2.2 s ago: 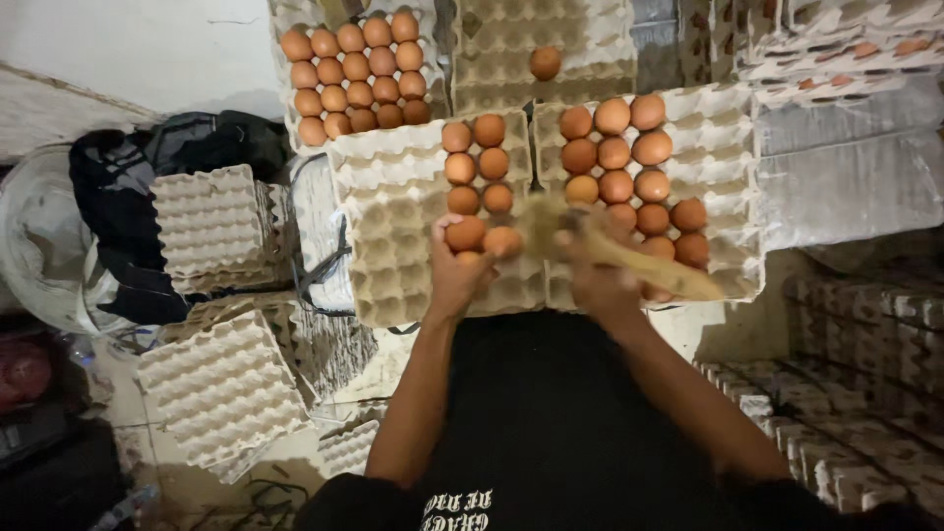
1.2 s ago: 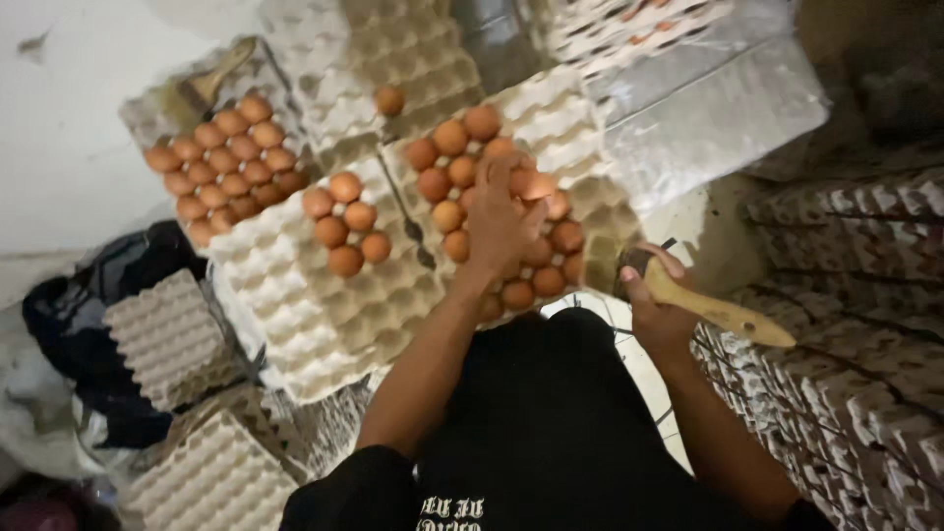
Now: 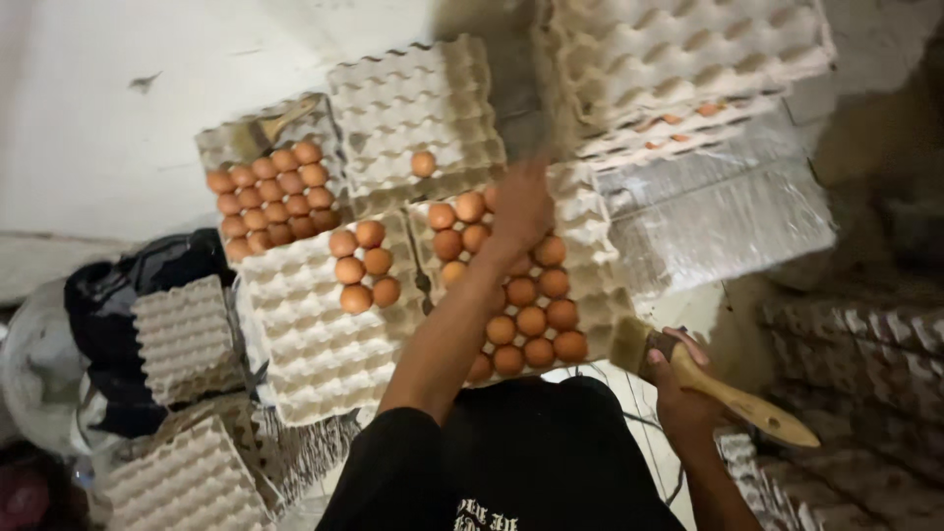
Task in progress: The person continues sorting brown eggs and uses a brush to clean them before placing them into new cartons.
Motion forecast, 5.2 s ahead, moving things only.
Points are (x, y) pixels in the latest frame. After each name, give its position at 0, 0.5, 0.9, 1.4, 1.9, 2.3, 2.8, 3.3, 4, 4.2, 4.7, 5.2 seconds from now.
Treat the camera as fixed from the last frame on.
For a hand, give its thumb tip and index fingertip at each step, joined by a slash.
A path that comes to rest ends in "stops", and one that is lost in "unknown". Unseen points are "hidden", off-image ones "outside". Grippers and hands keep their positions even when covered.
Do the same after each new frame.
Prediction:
wooden-handled brush: (702, 382) (579, 333) (376, 329) (438, 338) (456, 321) (426, 333) (467, 319) (483, 307) (508, 313) (546, 350) (604, 383) (618, 385)
handful of three brown eggs: (348, 270) (348, 270) (348, 270) (344, 271) (358, 296) (361, 341) (336, 278) (332, 253) (388, 273) (510, 210) (568, 179) (578, 207)
left hand: (548, 192)/(559, 156) (372, 302)/(350, 301) (335, 330)/(347, 317) (330, 294)/(341, 287) (359, 318)/(355, 283) (344, 327)/(348, 323) (321, 281)/(324, 258) (344, 261)/(308, 240) (400, 293)/(371, 257) (524, 230)/(499, 186) (572, 207)/(587, 169) (610, 257)/(620, 202)
right hand: (660, 362)/(666, 343) (534, 331)/(542, 308) (324, 358)/(339, 339) (379, 352)/(420, 336) (394, 343)/(421, 328) (397, 330)/(409, 310) (430, 334)/(427, 315) (443, 313)/(445, 305) (458, 322)/(490, 322) (501, 353)/(517, 348) (561, 376)/(565, 371) (573, 380)/(580, 382)

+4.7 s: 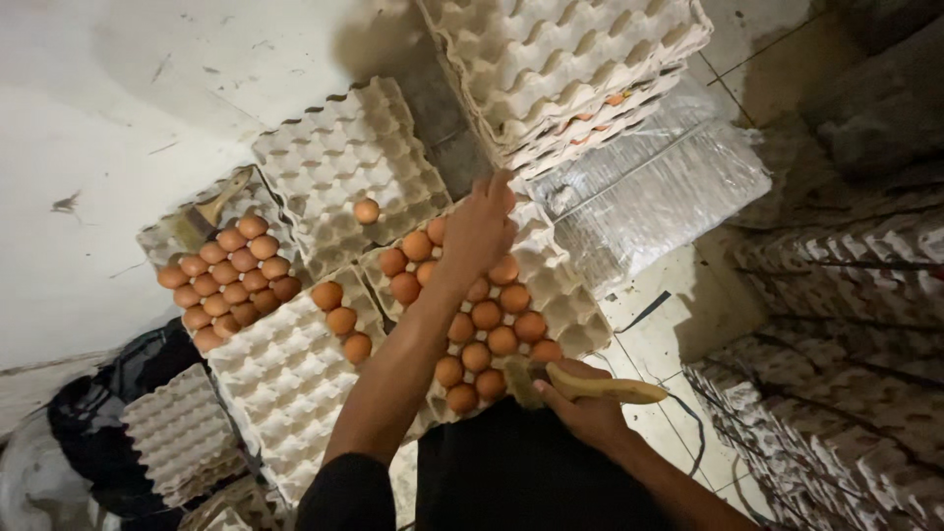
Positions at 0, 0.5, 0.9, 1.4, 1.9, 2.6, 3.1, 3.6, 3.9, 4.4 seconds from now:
wooden-handled brush: (581, 386) (593, 387) (602, 396) (562, 400) (458, 354) (432, 362) (401, 322) (477, 330) (425, 348) (483, 351)
handful of three brown eggs: (499, 199) (517, 222) stops
handful of three brown eggs: (341, 320) (341, 320) (341, 320) (341, 320) (324, 337) (348, 330) (343, 377) (350, 346) (343, 365) (372, 374)
left hand: (509, 225)/(512, 187) (558, 263)/(553, 209) (504, 233)/(500, 214) (380, 277)/(381, 265) (295, 330)/(324, 319) (356, 331)/(344, 310) (340, 377)/(343, 365) (380, 350)/(339, 339) (361, 369)/(331, 351) (382, 378)/(361, 358)
right hand: (539, 391)/(543, 384) (550, 394)/(558, 393) (557, 402)/(564, 399) (520, 413)/(527, 409) (417, 374)/(431, 357) (379, 394)/(422, 378) (368, 352)/(381, 342) (462, 383)/(437, 355) (378, 359)/(401, 350) (448, 380)/(470, 368)

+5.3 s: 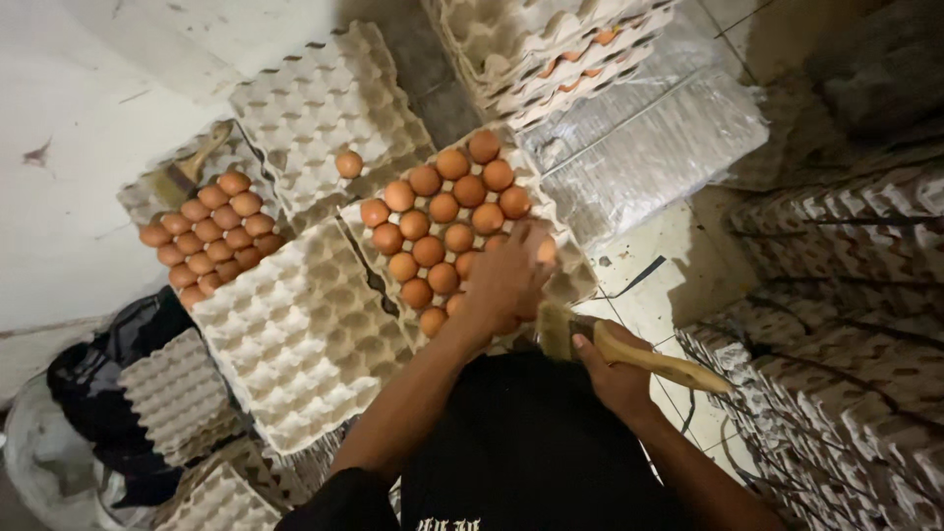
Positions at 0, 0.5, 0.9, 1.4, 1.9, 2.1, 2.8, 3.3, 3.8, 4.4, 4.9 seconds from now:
wooden-handled brush: (625, 353) (665, 356) (620, 322) (442, 347) (395, 348) (419, 319) (267, 396) (307, 394) (311, 436) (230, 391) (323, 369)
cardboard egg tray: (301, 333) (301, 333) (301, 333) (322, 343) (288, 358) (296, 359) (191, 513) outside stops
full tray of brown eggs: hidden hidden hidden hidden hidden hidden (265, 386) (278, 368) (279, 363) (295, 353) (318, 343)
handful of three brown eggs: (537, 254) (537, 270) (315, 399) stops
left hand: (549, 275)/(547, 237) (592, 297)/(595, 261) (545, 328)/(551, 303) (295, 408)/(258, 408) (278, 414)/(260, 412) (268, 428)/(248, 424) outside outside (304, 422)/(296, 413) (299, 410)/(273, 404) (283, 419)/(282, 401)
right hand: (568, 341)/(590, 362) (613, 345)/(635, 346) (583, 315)/(594, 304) (419, 364)/(412, 357) (389, 382)/(398, 389) (403, 346)/(414, 323) (264, 414)/(283, 410) (295, 408)/(312, 408) (298, 438)/(312, 426) (239, 399)/(224, 393) (355, 372)/(347, 356)

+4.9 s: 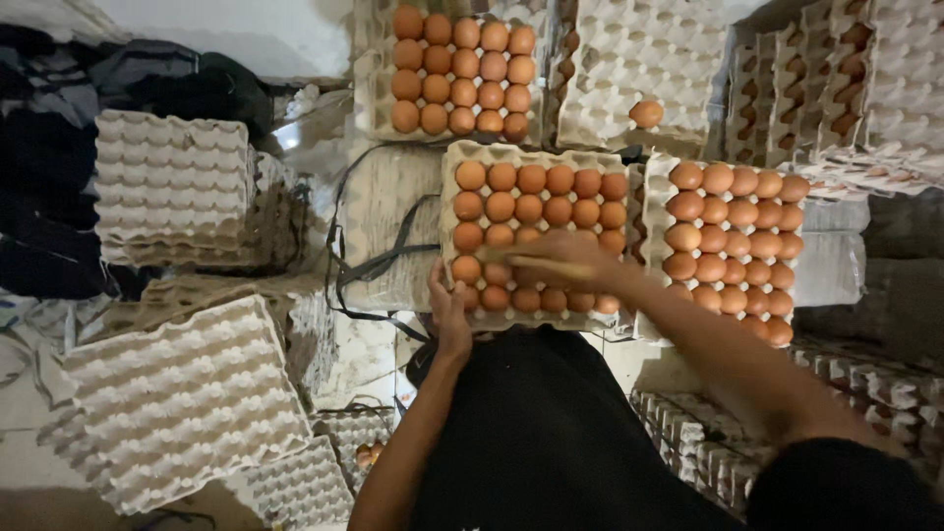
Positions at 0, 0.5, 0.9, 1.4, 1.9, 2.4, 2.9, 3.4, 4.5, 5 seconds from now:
wooden-handled brush: (531, 264) (564, 278) (556, 262) (598, 196) (602, 169) (593, 240) (599, 310) (592, 286) (541, 263) (586, 123)
right hand: (581, 287)/(568, 267) (651, 267)/(635, 299) (566, 295)/(543, 293) (597, 219)/(597, 203) (580, 178)/(588, 178) (588, 314)/(576, 280) (586, 334)/(566, 302) (590, 310)/(600, 301) (524, 232)/(527, 215) (551, 127)/(566, 130)

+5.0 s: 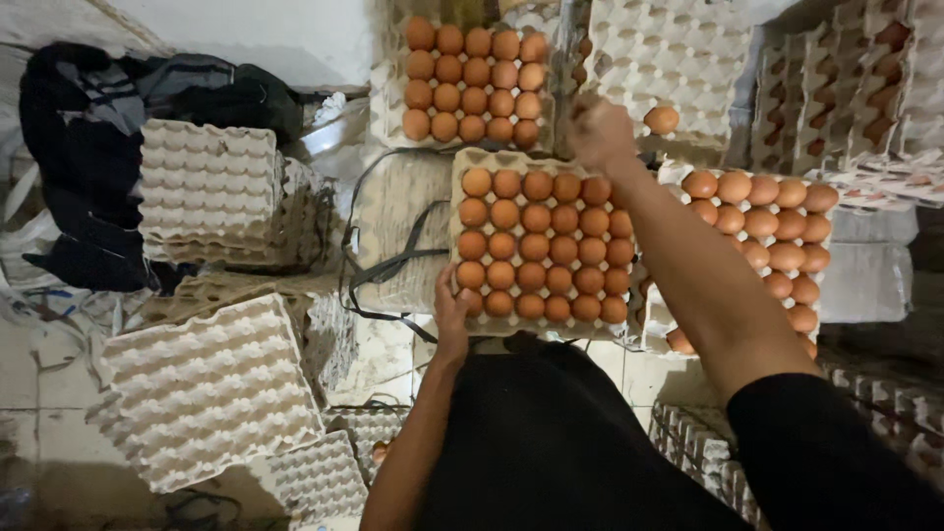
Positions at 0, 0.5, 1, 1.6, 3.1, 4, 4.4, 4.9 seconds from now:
wooden-handled brush: (590, 125) (597, 260) (633, 302) (637, 235) (562, 242) (493, 281) (574, 301) (576, 310)
left hand: (468, 298)/(450, 271) (474, 293)/(451, 266) (465, 292)/(443, 268) (469, 292)/(440, 271) (472, 292)/(447, 265) (466, 292)/(444, 270) (445, 291)/(447, 268) (431, 292)/(440, 268)
right hand: (554, 130)/(571, 133) (592, 231)/(601, 219) (613, 303)/(613, 300) (640, 278)/(650, 282) (557, 260)/(561, 248) (548, 307)/(537, 294) (576, 323)/(560, 305) (572, 323)/(589, 316)

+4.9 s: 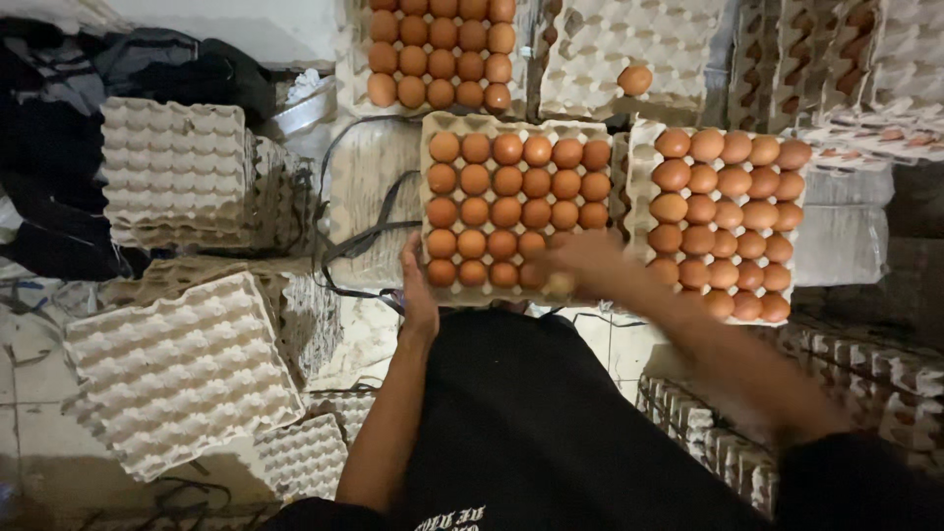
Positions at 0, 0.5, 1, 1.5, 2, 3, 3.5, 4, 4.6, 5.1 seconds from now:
wooden-handled brush: (555, 276) (611, 209) (617, 162) (594, 173) (584, 148) (609, 159) (610, 150) (611, 159) (608, 279) (579, 235)
left hand: (407, 262)/(416, 238) (421, 261)/(419, 242) (426, 260)/(417, 240) (431, 261)/(420, 238) (431, 261)/(418, 239) (439, 264)/(421, 238) (442, 262)/(423, 237) (437, 263)/(419, 239) (405, 234)/(399, 232) (414, 216)/(420, 217)
right hand: (550, 289)/(568, 282) (598, 262)/(609, 241) (620, 162)/(615, 164) (569, 188)/(578, 170) (540, 167)/(544, 161) (583, 167)/(588, 153) (585, 168)/(594, 152) (583, 179)/(605, 186) (582, 302)/(604, 259) (572, 266)/(613, 225)

